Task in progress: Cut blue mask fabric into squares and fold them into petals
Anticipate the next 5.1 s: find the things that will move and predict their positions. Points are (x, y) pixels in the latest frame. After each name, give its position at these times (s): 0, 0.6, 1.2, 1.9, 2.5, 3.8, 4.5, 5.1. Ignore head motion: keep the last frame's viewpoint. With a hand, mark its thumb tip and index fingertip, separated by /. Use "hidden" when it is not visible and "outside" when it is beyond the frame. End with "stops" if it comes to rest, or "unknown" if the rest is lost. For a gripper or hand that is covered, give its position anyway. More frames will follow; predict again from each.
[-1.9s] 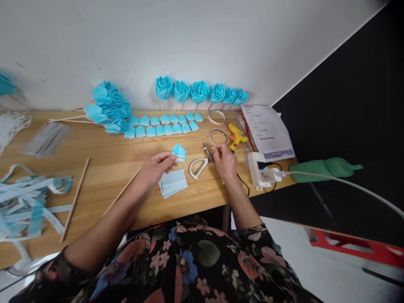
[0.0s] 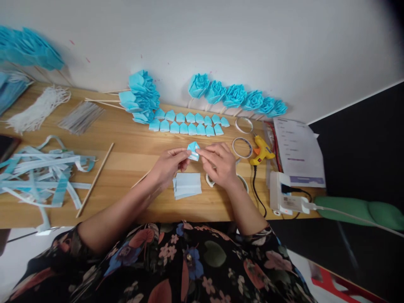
folded blue fabric petal: (193, 151) (199, 153) (195, 159) (196, 163) (196, 160) (196, 163) (198, 165) (197, 166)
left hand: (195, 152)/(190, 160) (200, 155)/(197, 159) (197, 157)/(192, 160) (197, 159)/(194, 164) (198, 157)/(192, 160) (197, 161)/(194, 162) (198, 161)/(194, 164) (195, 163)/(194, 166)
right hand: (205, 158)/(197, 151) (202, 157)/(200, 139) (200, 162)/(194, 146) (198, 162)/(193, 148) (198, 160)/(199, 162) (197, 163)/(200, 165) (199, 164)/(202, 165) (200, 165)/(201, 167)

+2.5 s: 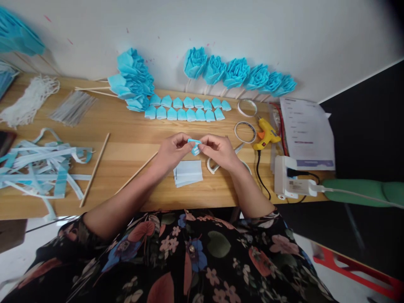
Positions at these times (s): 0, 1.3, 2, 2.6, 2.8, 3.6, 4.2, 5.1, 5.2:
folded blue fabric petal: (195, 146) (195, 150) (197, 151) stops
left hand: (196, 142)/(191, 146) (197, 148)/(193, 149) (197, 147)/(193, 151) (194, 149)/(194, 153) (194, 148)/(193, 151) (196, 150)/(196, 153) stops

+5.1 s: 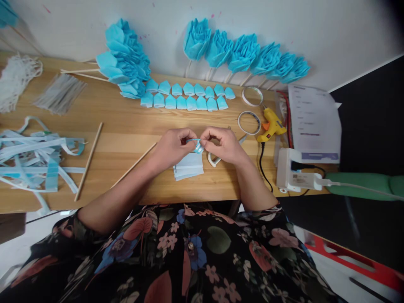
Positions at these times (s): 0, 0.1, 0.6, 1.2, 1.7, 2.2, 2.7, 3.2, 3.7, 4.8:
folded blue fabric petal: (198, 146) (199, 146) (197, 133) (194, 134) (198, 132) (195, 130) (196, 134) (198, 129) (195, 133) (195, 145)
right hand: (201, 143)/(203, 146) (202, 142)/(204, 145) (204, 134)/(205, 139) (201, 141)/(204, 144) (204, 137)/(208, 141) (201, 140)/(207, 144) (203, 142)/(208, 145) (204, 138)/(210, 142) (201, 139)/(204, 143) (203, 144)/(203, 147)

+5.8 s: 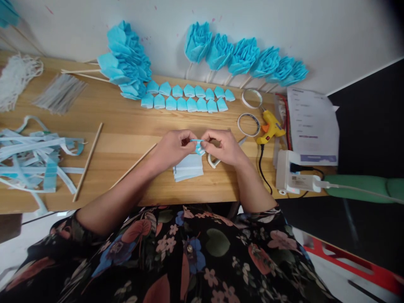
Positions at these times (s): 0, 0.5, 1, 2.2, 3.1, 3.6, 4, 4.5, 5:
folded blue fabric petal: (198, 146) (197, 144) (194, 137) (197, 132) (207, 134) (208, 147) (214, 129) (235, 108) (232, 105)
left hand: (196, 144)/(196, 147) (195, 139)/(193, 143) (199, 142)/(192, 145) (197, 140)/(195, 143) (205, 138)/(195, 150) (207, 140)/(198, 151) (203, 138)/(201, 143) (202, 136)/(200, 141) (201, 135)/(199, 140)
right hand: (201, 144)/(204, 148) (202, 142)/(204, 146) (202, 141)/(204, 145) (203, 140)/(209, 145) (208, 133)/(203, 116) (209, 134)/(204, 122) (221, 127)/(219, 124) (238, 107)/(240, 97) (235, 105)/(236, 96)

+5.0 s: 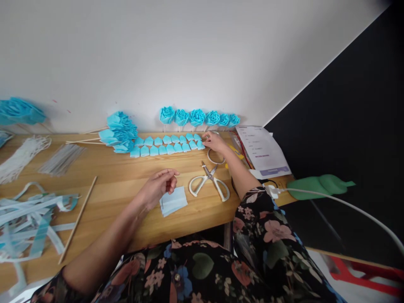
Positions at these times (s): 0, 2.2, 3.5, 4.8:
white-handled scissors: (210, 178) (210, 178) (210, 178) (211, 193)
thin wooden skewer: (125, 207) (125, 207) (97, 198) (96, 203)
right hand: (203, 144)/(202, 137) (196, 204)/(192, 202) (199, 200)/(195, 198) (212, 196)/(209, 180)

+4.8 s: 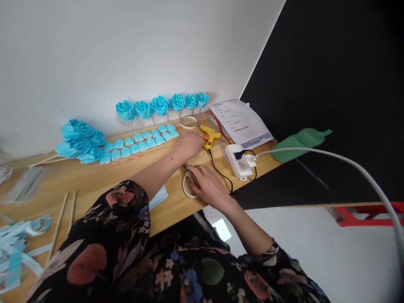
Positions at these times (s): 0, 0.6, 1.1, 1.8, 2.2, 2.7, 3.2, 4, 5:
white-handled scissors: (191, 178) (191, 176) (190, 174) (129, 189) (119, 189) (126, 188) (131, 184) (128, 187) (131, 183)
thin roll of white tape: hidden (132, 151) (94, 170) (87, 174) (100, 174) (112, 176) (119, 170) (104, 175) (117, 171)
left hand: (199, 146)/(200, 148) (126, 158)/(132, 160) (86, 178)/(99, 174) (70, 179)/(99, 180) (89, 188)/(113, 185) (106, 193)/(124, 185) (110, 179)/(119, 185) (92, 176)/(107, 187) (112, 184)/(123, 189)
right hand: (192, 181)/(186, 166) (198, 183)/(195, 171) (197, 181)/(195, 168) (137, 187)/(125, 194) (128, 187)/(116, 197) (134, 185)/(121, 196) (135, 187)/(124, 194) (135, 186)/(125, 195) (138, 176)/(127, 192)

